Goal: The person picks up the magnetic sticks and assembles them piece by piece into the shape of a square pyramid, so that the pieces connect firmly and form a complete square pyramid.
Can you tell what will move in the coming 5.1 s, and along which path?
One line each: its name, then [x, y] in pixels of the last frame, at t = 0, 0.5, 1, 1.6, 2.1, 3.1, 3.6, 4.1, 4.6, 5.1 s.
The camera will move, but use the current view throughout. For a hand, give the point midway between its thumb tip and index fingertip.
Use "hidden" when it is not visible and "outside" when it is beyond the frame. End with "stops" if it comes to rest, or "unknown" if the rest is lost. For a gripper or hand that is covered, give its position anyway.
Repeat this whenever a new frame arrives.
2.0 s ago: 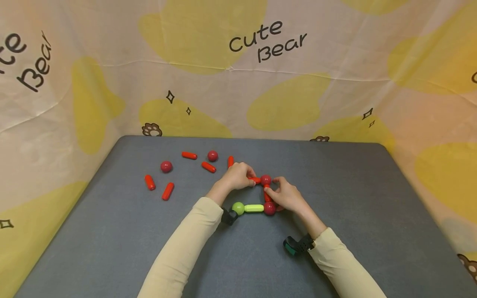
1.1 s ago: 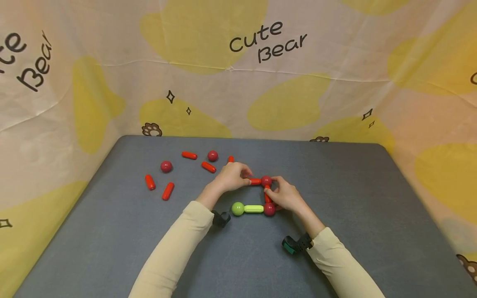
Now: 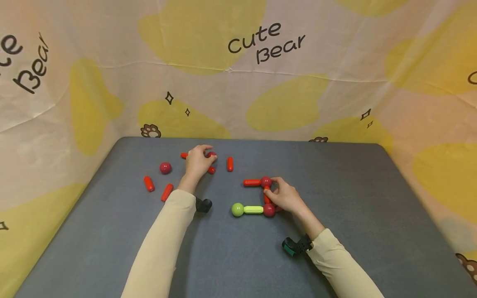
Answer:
red magnetic ball: [212, 156] [214, 156] [222, 157] [227, 175] [234, 182] stops
left hand: [211, 151] [213, 154] [222, 156] [227, 174] [234, 181] [237, 181] [231, 176] [227, 159] stops

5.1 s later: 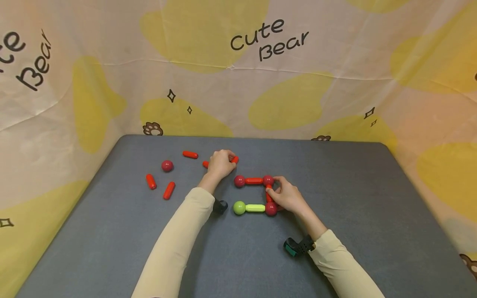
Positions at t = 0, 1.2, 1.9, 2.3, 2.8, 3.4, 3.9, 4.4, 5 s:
red magnetic stick: [234, 161] [228, 181] [234, 192] [235, 191] [238, 191] stops
left hand: [231, 159] [225, 181] [231, 191] [233, 189] [236, 189] [237, 191] [237, 191] [222, 182] [180, 176]

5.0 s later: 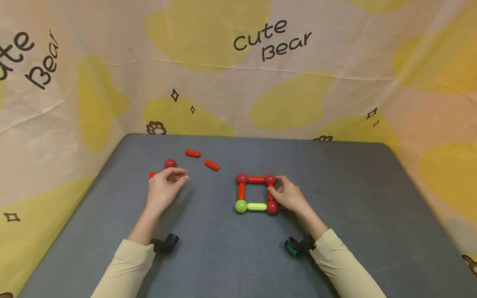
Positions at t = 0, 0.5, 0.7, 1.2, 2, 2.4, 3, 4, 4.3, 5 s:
red magnetic stick: [172, 189] [172, 189] [173, 188] [175, 188] [197, 181] [215, 185] [239, 194] [241, 197] [241, 197] [254, 201]
left hand: [183, 175] [169, 180] [169, 182] [171, 186] [195, 180] [214, 184] [237, 194] [232, 183] [240, 177] [238, 184]
right hand: [269, 185] [269, 185] [269, 185] [270, 185] [269, 185] [269, 185] [269, 185] [272, 188] [270, 200] [276, 193]

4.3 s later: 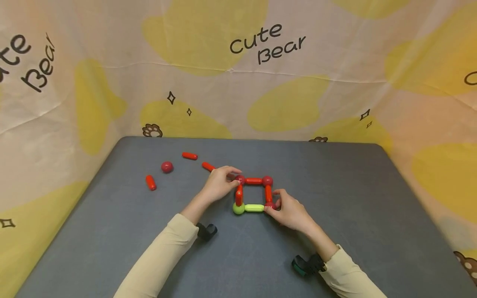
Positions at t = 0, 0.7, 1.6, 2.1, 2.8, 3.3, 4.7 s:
red and green magnetic frame: [258, 209] [266, 203] stops
red magnetic stick: [254, 181] [250, 180] [244, 186] stops
red magnetic ball: [240, 180] [237, 185] [235, 196] stops
red magnetic stick: [240, 189] [243, 198] [247, 206] stops
red magnetic stick: [238, 198] [251, 202] [259, 206] stops
red magnetic stick: [209, 167] [209, 167] [209, 167] [209, 167] [209, 166] [211, 169] [233, 182]
left hand: [237, 178] [236, 185] [231, 192] [213, 167] [212, 166] [210, 169] [231, 183]
right hand: [267, 201] [273, 194] [271, 190] stops

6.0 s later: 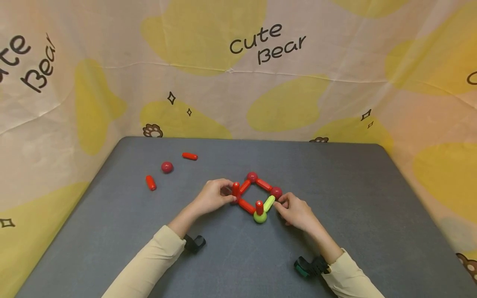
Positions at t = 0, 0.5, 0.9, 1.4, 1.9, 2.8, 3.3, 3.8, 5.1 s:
red and green magnetic frame: [270, 203] [269, 197] [267, 193] [265, 191] [266, 191] [261, 185] stops
red magnetic stick: [244, 187] [241, 191] [238, 193] [237, 194] [237, 196] [244, 207] stops
red magnetic ball: [235, 199] [237, 208] [239, 212] [240, 214] [240, 215] [256, 218] stops
red magnetic stick: [247, 206] [252, 212] [253, 211] [255, 211] [256, 211] [266, 205] stops
red magnetic stick: [259, 208] [267, 206] [270, 202] [271, 201] [271, 201] [275, 188] stops
red magnetic stick: [236, 190] [237, 199] [238, 202] [240, 204] [240, 205] [256, 210] stops
left hand: [234, 195] [234, 207] [236, 212] [231, 204] [233, 184] [230, 198] [221, 196] [177, 180] [152, 186]
right hand: [275, 203] [268, 201] [266, 196] [271, 197] [268, 205] [270, 193] stops

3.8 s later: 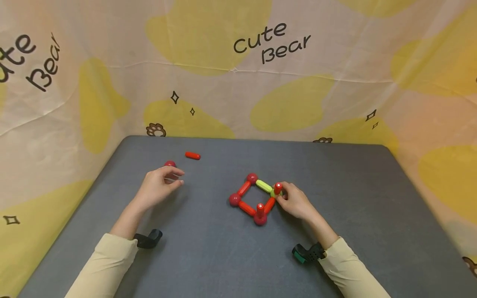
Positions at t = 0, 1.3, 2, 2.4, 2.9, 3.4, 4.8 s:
red magnetic stick: hidden [157, 184] [161, 184] [176, 185] [204, 187] [227, 188] [236, 191]
left hand: [180, 179] [154, 185] [159, 186] [174, 189] [203, 191] [226, 191] [231, 196]
right hand: [273, 193] [273, 194] [273, 194] [273, 194] [273, 194] [273, 194] [274, 207]

